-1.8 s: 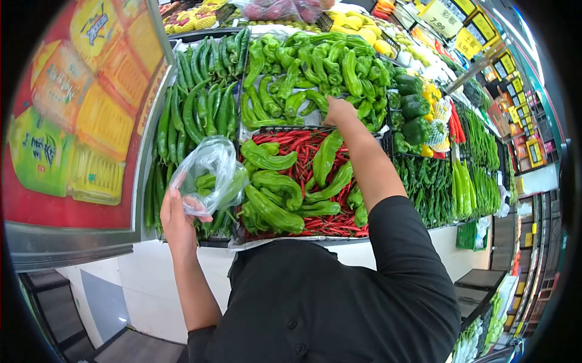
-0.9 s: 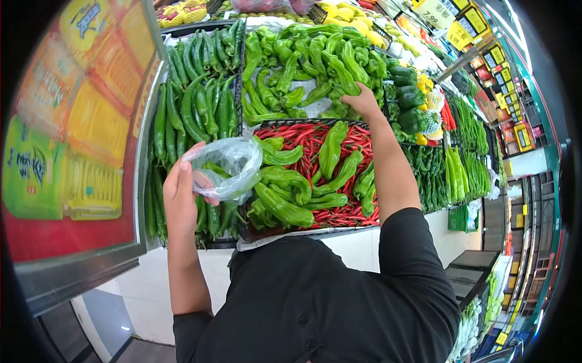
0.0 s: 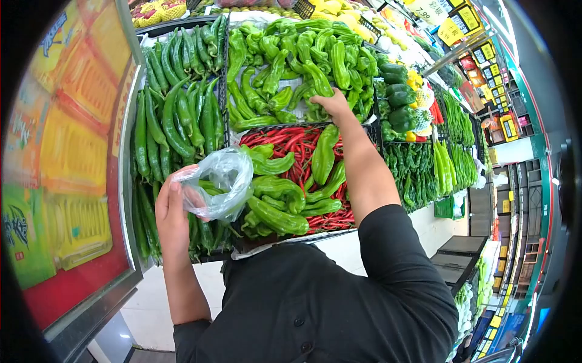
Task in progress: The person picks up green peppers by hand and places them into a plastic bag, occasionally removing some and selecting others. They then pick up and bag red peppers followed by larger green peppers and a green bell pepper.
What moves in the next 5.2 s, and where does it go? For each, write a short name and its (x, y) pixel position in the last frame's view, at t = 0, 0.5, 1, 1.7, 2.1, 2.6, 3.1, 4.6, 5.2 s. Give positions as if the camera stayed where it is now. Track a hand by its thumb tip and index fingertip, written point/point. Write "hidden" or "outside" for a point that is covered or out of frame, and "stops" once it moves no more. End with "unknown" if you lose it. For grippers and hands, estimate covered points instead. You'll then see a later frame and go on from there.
clear plastic bag: (218, 184) (214, 186) (207, 200) (212, 215) (218, 207) (229, 215) (227, 218) (223, 222) (230, 216)
handful of long green peppers: (320, 82) (335, 76) (294, 212) (264, 204) (256, 219) (264, 198) (234, 186) (229, 233) (221, 231)
left hand: (172, 179)/(194, 167) (168, 184)/(189, 173) (174, 206)/(187, 189) (181, 234)/(183, 209) (212, 228)/(206, 204) (211, 233)/(200, 204) (213, 231)/(193, 204) (202, 242)/(198, 228) (214, 239)/(212, 224)
right hand: (311, 99)/(324, 91) (334, 93)/(342, 82) (341, 247)/(300, 177) (289, 205)/(276, 180) (267, 232)/(257, 197) (283, 205)/(272, 174) (241, 202)/(243, 169) (262, 242)/(237, 227) (250, 244)/(248, 224)

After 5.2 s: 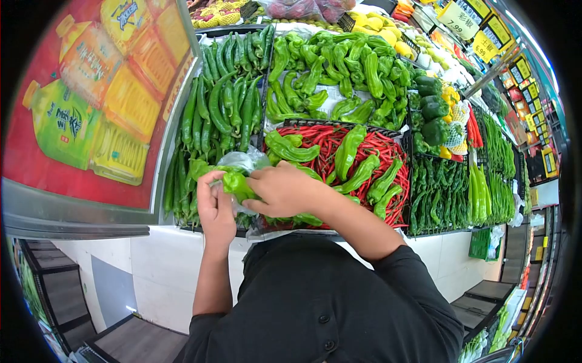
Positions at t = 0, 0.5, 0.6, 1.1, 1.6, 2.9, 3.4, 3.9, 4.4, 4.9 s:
clear plastic bag: (242, 172) (243, 188) (242, 187) (254, 149) (255, 143) (287, 122) (253, 114) (281, 166) (302, 165) (303, 172)
handful of long green peppers: (229, 180) (229, 189) (228, 189) (250, 149) (253, 149) (312, 137) (286, 116) (279, 161) (297, 162) (300, 163)
left hand: (223, 187)/(224, 173) (220, 193)/(229, 185) (218, 194)/(227, 186) (200, 157)/(207, 145) (193, 134)/(202, 133) (165, 100)/(178, 102) (115, 132)/(119, 117) (265, 210)/(260, 180) (303, 198)/(284, 186) (276, 167)/(273, 174)
right hand: (254, 204)/(259, 188) (233, 163)/(239, 160) (233, 161)/(235, 159) (293, 105)/(293, 112) (307, 129)/(304, 118) (353, 112)/(373, 114) (310, 57)/(311, 49) (320, 140)/(317, 136) (348, 155)/(348, 151) (367, 145)/(364, 138)

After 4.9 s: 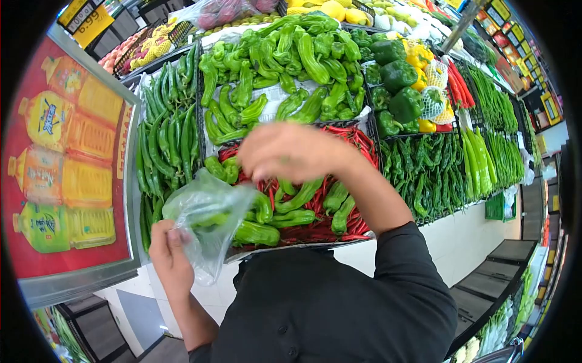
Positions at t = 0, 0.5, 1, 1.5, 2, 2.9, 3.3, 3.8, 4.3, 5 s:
clear plastic bag: (207, 221) (206, 211) (198, 215) (197, 211) (208, 197) (212, 191) (215, 198) stops
handful of long green peppers: (202, 213) (199, 209) (193, 213) (192, 208) (203, 196) (207, 188) (211, 195) stops
green bell pepper: hidden hidden hidden hidden (318, 17) (313, 18) (332, 7) (389, 22) (382, 34) (377, 34)
left hand: (175, 227)/(178, 231) (159, 217)/(166, 222) (161, 219)/(167, 224) (159, 215)/(165, 222) (170, 201)/(173, 212) (182, 187)/(184, 198) (181, 195)/(182, 203) (190, 189)/(191, 198) (190, 194)/(192, 202) (196, 194)/(196, 204)
right hand: (258, 181)/(254, 172) (294, 64)/(306, 29) (299, 76)/(301, 37) (300, 62)/(304, 34) (315, 23)/(329, 22) (307, 27)/(325, 7) (333, 5)/(346, 10) (382, 18)/(399, 15) (381, 33)/(399, 26) (377, 33)/(389, 25)

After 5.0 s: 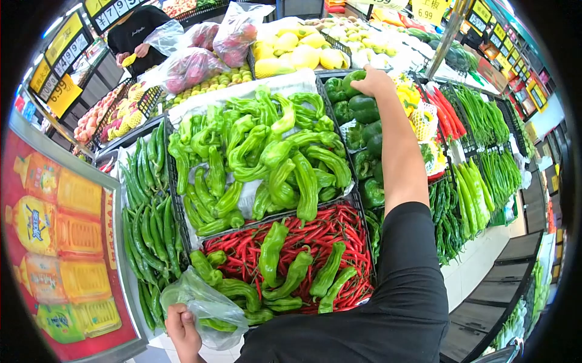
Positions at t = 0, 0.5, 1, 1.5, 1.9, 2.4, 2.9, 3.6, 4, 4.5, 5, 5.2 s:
clear plastic bag: (204, 307) (203, 312) (200, 331) (198, 334) (189, 328) (184, 331) (171, 339) (156, 349) (155, 348) (171, 339) (151, 345) (130, 325)
handful of long green peppers: (200, 304) (197, 309) (195, 328) (169, 345) (161, 339) (161, 332) hidden hidden hidden hidden hidden hidden
long light green pepper: hidden hidden hidden hidden hidden hidden outside (223, 277) (235, 279) stops
left hand: (185, 309)/(188, 314) (177, 316)/(182, 320) (172, 329)/(177, 331) (190, 348)/(195, 346) (196, 357)/(197, 353) outside/(173, 334) (176, 333)/(160, 314) (165, 358)/(138, 349) (156, 352)/(147, 361) outside (139, 352)/(135, 353) (101, 331)/(106, 324)
right hand: (354, 84)/(368, 69) (348, 79)/(368, 64) (270, 321)/(245, 287) (220, 341)/(211, 324) (228, 328)/(207, 304) (210, 339)/(192, 314) outside/(182, 360) (234, 313)/(243, 284) (254, 310)/(251, 294) (186, 343)/(166, 330) (166, 355)/(153, 340) outside/(145, 355)

